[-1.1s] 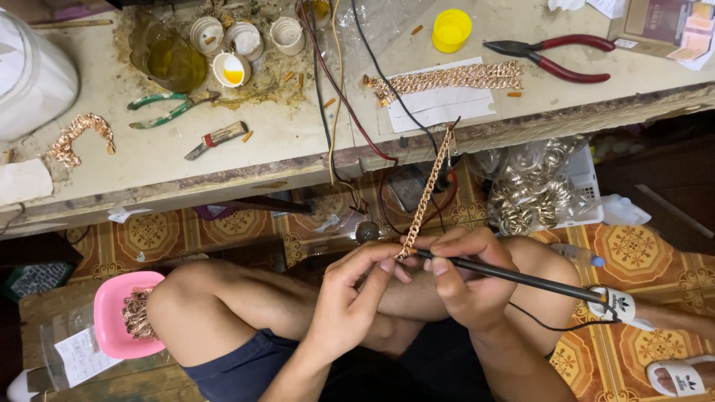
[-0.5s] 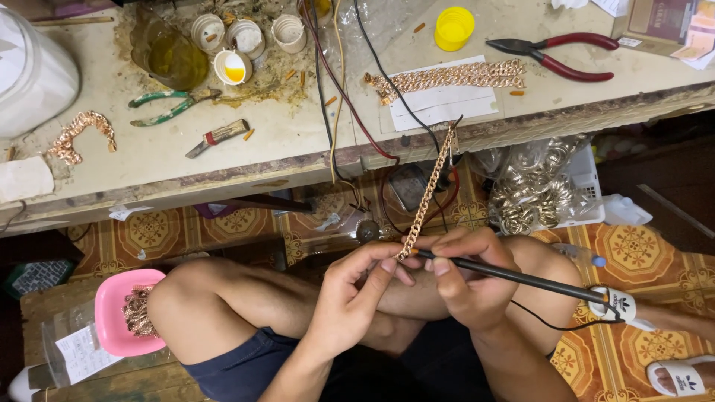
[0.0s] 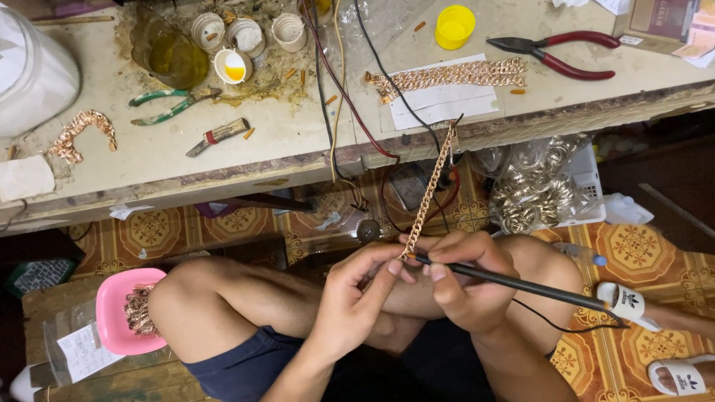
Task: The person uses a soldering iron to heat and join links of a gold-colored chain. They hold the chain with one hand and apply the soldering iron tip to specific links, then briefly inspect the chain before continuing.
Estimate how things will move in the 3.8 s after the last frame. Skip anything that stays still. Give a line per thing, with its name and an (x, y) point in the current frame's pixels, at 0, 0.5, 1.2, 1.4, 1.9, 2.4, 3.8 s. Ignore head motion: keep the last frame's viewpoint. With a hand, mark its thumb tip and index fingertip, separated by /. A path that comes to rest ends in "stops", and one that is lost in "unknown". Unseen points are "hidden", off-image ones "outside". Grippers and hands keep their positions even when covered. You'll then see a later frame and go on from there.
black pen-shaped soldering iron: (508, 281) (510, 296) stops

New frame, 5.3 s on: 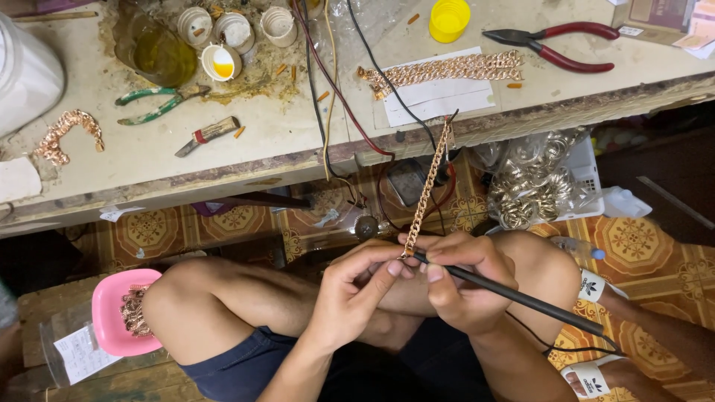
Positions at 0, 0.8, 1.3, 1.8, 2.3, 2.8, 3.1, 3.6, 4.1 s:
black pen-shaped soldering iron: (505, 291) (504, 291) (502, 290) (468, 79) (217, 15) (214, 19) (408, 58) (498, 253) (506, 255)
gold-colored link chain: (427, 190) (427, 189) (426, 189) (417, 190) (400, 223) (400, 225) (417, 192) (422, 193) (430, 193)
left hand: (399, 266)/(412, 262) (399, 269)/(412, 256) (398, 268)/(410, 255) (385, 249)/(391, 240) (387, 242)/(397, 234) (385, 245)/(398, 235) (385, 251)/(393, 232) (390, 263)/(403, 244) (398, 264)/(415, 246)
right hand: (432, 264)/(436, 257) (428, 266)/(431, 259) (428, 265)/(432, 260) (408, 65)/(419, 50) (182, 31)/(214, 46) (179, 47)/(204, 54) (386, 43)/(384, 29) (440, 252)/(444, 245) (444, 248)/(450, 246)

